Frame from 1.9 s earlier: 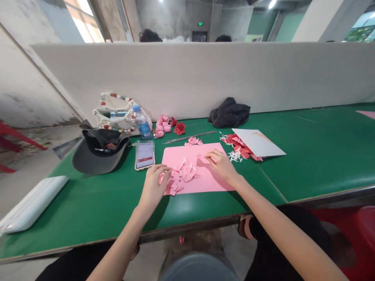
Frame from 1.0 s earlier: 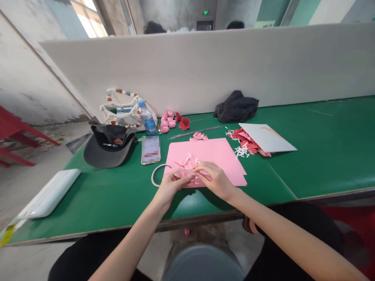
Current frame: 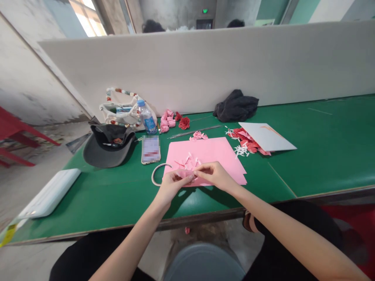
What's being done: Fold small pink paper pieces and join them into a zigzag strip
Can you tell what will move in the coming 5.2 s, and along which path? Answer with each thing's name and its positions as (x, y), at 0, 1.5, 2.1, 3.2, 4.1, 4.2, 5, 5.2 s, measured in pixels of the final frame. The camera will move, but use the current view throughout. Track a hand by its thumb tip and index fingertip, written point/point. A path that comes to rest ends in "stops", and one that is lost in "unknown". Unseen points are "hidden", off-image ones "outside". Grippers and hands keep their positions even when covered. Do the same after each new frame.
right hand: (195, 174)/(193, 175) (195, 174)/(193, 175) (197, 174)/(193, 174) (197, 173)/(193, 174) (214, 156)/(211, 157) (231, 145)/(228, 147) (202, 165)/(200, 160) (197, 172)/(196, 166)

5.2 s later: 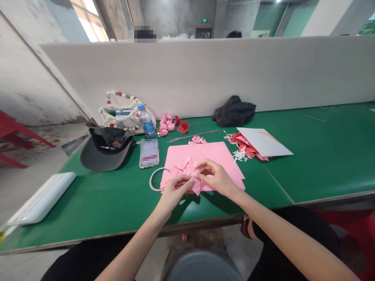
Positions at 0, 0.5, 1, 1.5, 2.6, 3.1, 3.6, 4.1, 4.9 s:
pink folded paper strip: (196, 186) (193, 184) (190, 186) (190, 187) (189, 188) (188, 186) (190, 185) (190, 186) (193, 181)
left hand: (196, 182)/(197, 182) (195, 181)/(196, 180) (197, 183)/(196, 184) (195, 184)/(196, 185) (194, 183)/(192, 178) (193, 182)/(192, 179) (192, 182)/(191, 180) (190, 179)/(191, 175) (192, 180)/(189, 178)
right hand: (196, 177)/(195, 171) (197, 176)/(194, 178) (196, 180)/(194, 181) (196, 180)/(194, 183) (251, 152)/(244, 152) (232, 148)/(230, 147) (195, 182)/(195, 183) (191, 182)/(193, 185) (194, 178)/(197, 182)

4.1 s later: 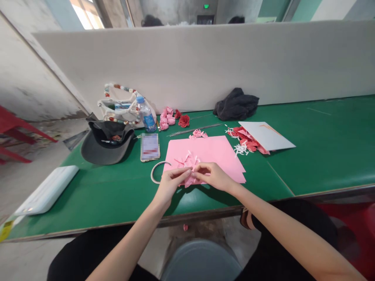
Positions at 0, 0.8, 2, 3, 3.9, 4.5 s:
pink folded paper strip: (190, 178) (193, 173) (197, 165) hidden hidden (198, 167)
small folded pink paper piece: hidden hidden (173, 168) (186, 170) (187, 170) (183, 168)
left hand: (191, 172)/(191, 168) (192, 173)/(190, 170) (173, 166)/(174, 166) (192, 172)/(192, 174) stops
right hand: (192, 175)/(194, 177) (195, 171)/(198, 175) (198, 166)/(196, 168) (195, 171)/(192, 172) (195, 172)/(192, 173) (238, 142)/(236, 145)

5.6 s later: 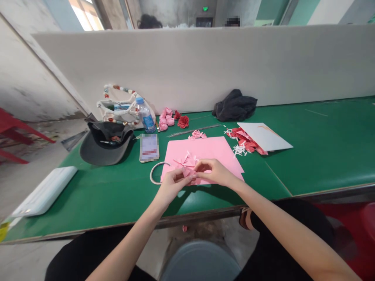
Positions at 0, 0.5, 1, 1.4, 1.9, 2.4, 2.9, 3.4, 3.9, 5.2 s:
pink folded paper strip: (195, 176) (193, 177) (194, 174) (194, 180) (195, 180) (194, 181) (194, 181) (193, 179) (191, 179) (199, 167)
left hand: (196, 177)/(194, 178) (197, 181)/(191, 178) (192, 173)/(190, 174) (197, 178)/(196, 179) (196, 179)/(197, 182) (196, 180)/(196, 184) (196, 180)/(195, 184) (194, 178)/(195, 175) (191, 178)/(196, 172) (179, 170)/(179, 172)
right hand: (194, 177)/(194, 174) (192, 177)/(194, 173) (195, 169)/(197, 168) (195, 173)/(191, 175) (194, 174)/(192, 177) (193, 176)/(191, 179) (195, 175)/(193, 178) (234, 142)/(232, 144) (233, 141)/(230, 141) (199, 163)/(199, 160)

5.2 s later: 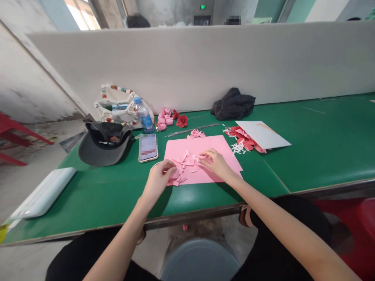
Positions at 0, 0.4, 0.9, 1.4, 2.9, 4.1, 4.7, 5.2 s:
pink folded paper strip: (197, 165) (200, 164) (214, 158) (191, 181) (191, 181) (191, 183) stops
small folded pink paper piece: (176, 169) (177, 169) (177, 165) (186, 171) hidden hidden hidden hidden
folded pink paper triangle with white tape: (190, 161) (190, 161) (200, 160) hidden (202, 157) stops
left hand: (177, 169)/(177, 171) (177, 169)/(180, 170) (178, 168)/(180, 168) (191, 173)/(190, 174) (192, 175)/(191, 176) (193, 177)/(192, 178) (193, 179)/(193, 179) (194, 180)/(194, 181)
right hand: (198, 162)/(198, 158) (201, 161)/(201, 160) (217, 152)/(208, 150) (190, 174)/(193, 170) (193, 171)/(190, 174) (191, 173)/(191, 176) (192, 174)/(192, 177) (193, 175)/(192, 178)

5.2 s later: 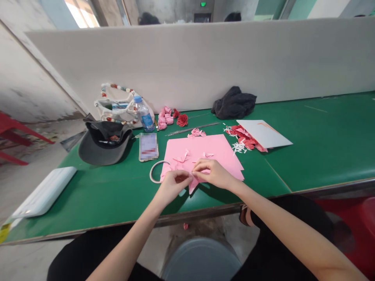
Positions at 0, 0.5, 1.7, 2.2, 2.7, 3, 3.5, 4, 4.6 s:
pink folded paper strip: (193, 184) (193, 186) (193, 184) (192, 184) (192, 182) (191, 181) (190, 180) (190, 176) (195, 180)
left hand: (195, 179)/(195, 181) (195, 181)/(195, 182) (195, 179)/(194, 179) (195, 179)/(194, 180) (193, 177)/(192, 175) (192, 177)/(192, 173) (191, 176)/(194, 172) (189, 172)/(189, 167) (192, 174)/(192, 176)
right hand: (194, 174)/(193, 178) (195, 175)/(194, 179) (196, 176)/(193, 178) (196, 176)/(194, 180) (213, 152)/(212, 155) (242, 141)/(241, 145) (246, 140)/(242, 140) (190, 173)/(194, 178) (197, 177)/(201, 180)

